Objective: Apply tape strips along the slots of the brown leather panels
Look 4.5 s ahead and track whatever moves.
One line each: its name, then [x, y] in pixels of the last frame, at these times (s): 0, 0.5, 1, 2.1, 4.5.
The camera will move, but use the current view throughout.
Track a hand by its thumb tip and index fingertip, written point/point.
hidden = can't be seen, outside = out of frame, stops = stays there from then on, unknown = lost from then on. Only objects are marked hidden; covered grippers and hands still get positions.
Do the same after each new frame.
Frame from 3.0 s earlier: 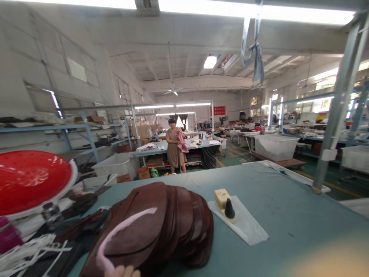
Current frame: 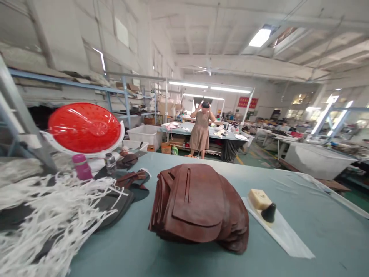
stack of brown leather panels: [196, 200] [196, 200] [198, 206] [222, 184] [202, 202]

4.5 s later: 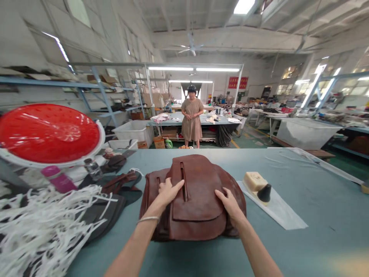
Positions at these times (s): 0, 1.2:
stack of brown leather panels: [196, 196] [204, 199]

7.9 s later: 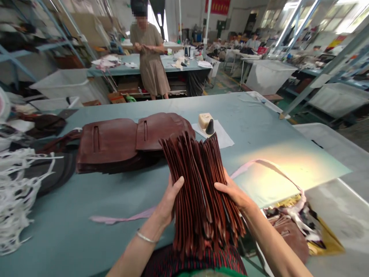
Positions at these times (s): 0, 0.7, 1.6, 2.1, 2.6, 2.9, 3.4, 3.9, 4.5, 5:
stack of brown leather panels: [199, 192] [200, 188] [208, 185] [206, 183] [206, 185] [210, 184] stops
right hand: [216, 184]/[215, 164] [202, 182]/[216, 157] [208, 165]/[224, 150] [209, 174]/[226, 153] [225, 163]/[224, 161] [234, 168]/[227, 165] [232, 169]/[224, 170] [234, 167]/[226, 169] [232, 170]/[228, 168] [229, 172]/[228, 170]

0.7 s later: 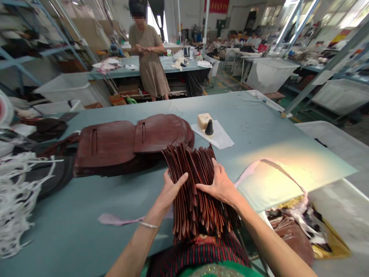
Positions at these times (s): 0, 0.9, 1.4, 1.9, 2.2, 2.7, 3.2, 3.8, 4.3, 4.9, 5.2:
stack of brown leather panels: [196, 191] [205, 188] [203, 186] [203, 188] [207, 186] stops
left hand: [185, 173]/[171, 168] [198, 177]/[182, 164] [188, 161]/[180, 160] [189, 168]/[181, 162] [196, 169]/[177, 161] [197, 173]/[176, 160] stops
right hand: [198, 185]/[214, 159] [205, 168]/[222, 151] [206, 177]/[224, 155] [223, 165]/[222, 162] [232, 170]/[225, 166] [230, 171]/[222, 172] [232, 169]/[224, 171] [230, 172]/[226, 170] [226, 174]/[226, 172] [226, 175]/[225, 170] [222, 176]/[221, 174]

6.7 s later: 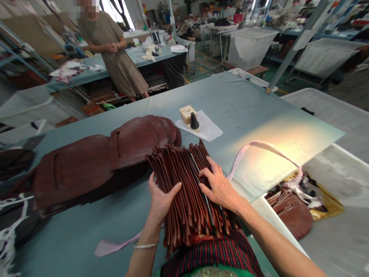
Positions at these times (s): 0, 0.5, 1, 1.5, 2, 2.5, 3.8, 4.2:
left hand: [179, 184]/[155, 173] [178, 184]/[155, 173] [177, 185]/[153, 173] [177, 185]/[153, 173] [177, 185]/[152, 173] [176, 185]/[152, 173] [173, 187]/[152, 174] [171, 185]/[152, 174]
right hand: [201, 183]/[200, 176] [196, 186]/[197, 179] [202, 188]/[196, 177] [193, 188]/[195, 182] [190, 188]/[192, 182] [185, 189]/[190, 182] [177, 194]/[183, 185] [185, 191]/[180, 184]

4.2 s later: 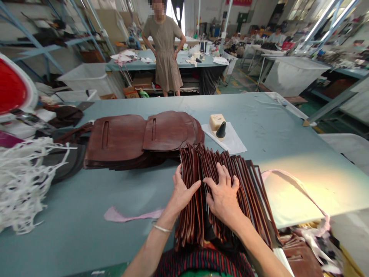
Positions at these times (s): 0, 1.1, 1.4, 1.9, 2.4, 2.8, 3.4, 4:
left hand: [197, 181]/[181, 165] [194, 188]/[182, 167] [193, 188]/[181, 167] [192, 189]/[180, 168] [196, 191]/[184, 168] [197, 188]/[180, 168] [191, 190]/[176, 168] [195, 193]/[179, 170]
right hand: [209, 193]/[206, 184] [214, 192]/[208, 179] [198, 191]/[205, 186] [202, 191]/[212, 186] [206, 194]/[210, 187] [207, 193]/[213, 189] [203, 193]/[211, 187] [204, 195]/[205, 187]

